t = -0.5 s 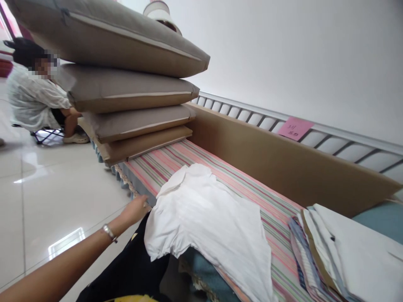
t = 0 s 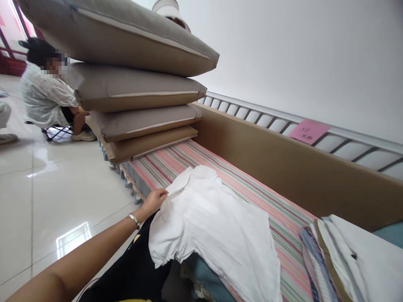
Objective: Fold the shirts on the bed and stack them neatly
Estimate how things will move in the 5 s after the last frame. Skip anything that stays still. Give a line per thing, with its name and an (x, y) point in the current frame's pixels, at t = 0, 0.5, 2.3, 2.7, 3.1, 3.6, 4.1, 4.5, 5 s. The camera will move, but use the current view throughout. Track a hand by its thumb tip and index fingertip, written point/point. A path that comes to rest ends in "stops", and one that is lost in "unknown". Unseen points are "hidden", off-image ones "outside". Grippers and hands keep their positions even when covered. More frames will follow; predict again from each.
white short-sleeved collared blouse: (214, 226) (213, 226) (196, 217) (203, 218) (206, 219) (224, 207) (212, 202) (217, 205) (220, 226)
left hand: (169, 201)/(170, 199) (174, 187)/(170, 188) (151, 205)/(150, 210) (197, 254)/(206, 246) (252, 275)/(249, 276) (250, 216)/(241, 214) (249, 205)/(240, 202) (248, 202)/(238, 199) outside

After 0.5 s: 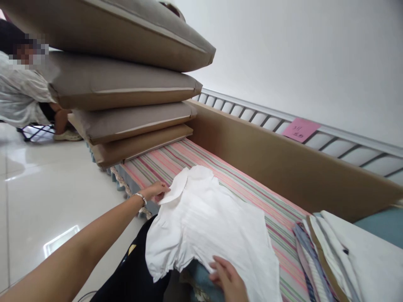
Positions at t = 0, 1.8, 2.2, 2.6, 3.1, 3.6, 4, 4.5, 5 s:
white short-sleeved collared blouse: (213, 230) (194, 220) (202, 222) (205, 222) (225, 211) (210, 205) (217, 208) (220, 231) (204, 228)
left hand: (171, 191)/(166, 192) (146, 211)/(145, 217) (197, 263)/(207, 253) (254, 279)/(251, 281) (253, 221)/(242, 219) (252, 210)/(242, 207) (251, 207)/(240, 204) outside (195, 219)/(198, 207)

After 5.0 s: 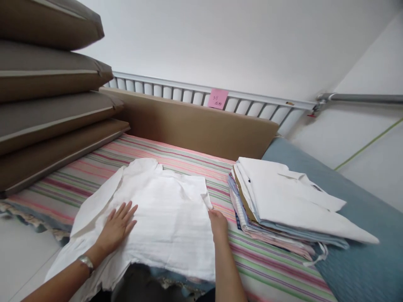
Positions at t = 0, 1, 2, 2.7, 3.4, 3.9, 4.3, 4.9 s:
white short-sleeved collared blouse: (150, 222) (152, 212) (152, 211) (158, 213) (165, 217) (159, 223) stops
left hand: (135, 219)/(137, 205) (124, 200)/(123, 190) (132, 167)/(131, 164) (147, 155)/(146, 155) (158, 187)/(159, 177) (158, 187)/(161, 178) (159, 186)/(161, 179) (84, 267)/(87, 243)
right hand: (211, 209)/(209, 209) (201, 211)/(208, 204) (194, 197)/(201, 191) (195, 196)/(202, 190) (202, 179)/(207, 178) (172, 181)/(175, 174) (200, 184)/(206, 178) (206, 232)/(212, 221)

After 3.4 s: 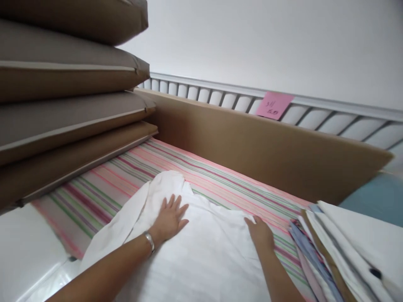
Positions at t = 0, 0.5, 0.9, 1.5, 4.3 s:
white short-sleeved collared blouse: (186, 252) (178, 259) (178, 259) (178, 259) (199, 235)
left hand: (186, 220)/(188, 205) (187, 220)/(190, 206) (187, 219)/(190, 206) outside (95, 260)/(102, 245)
right hand: (248, 218)/(253, 217) (207, 217)/(211, 206) (244, 224)/(251, 216) outside outside

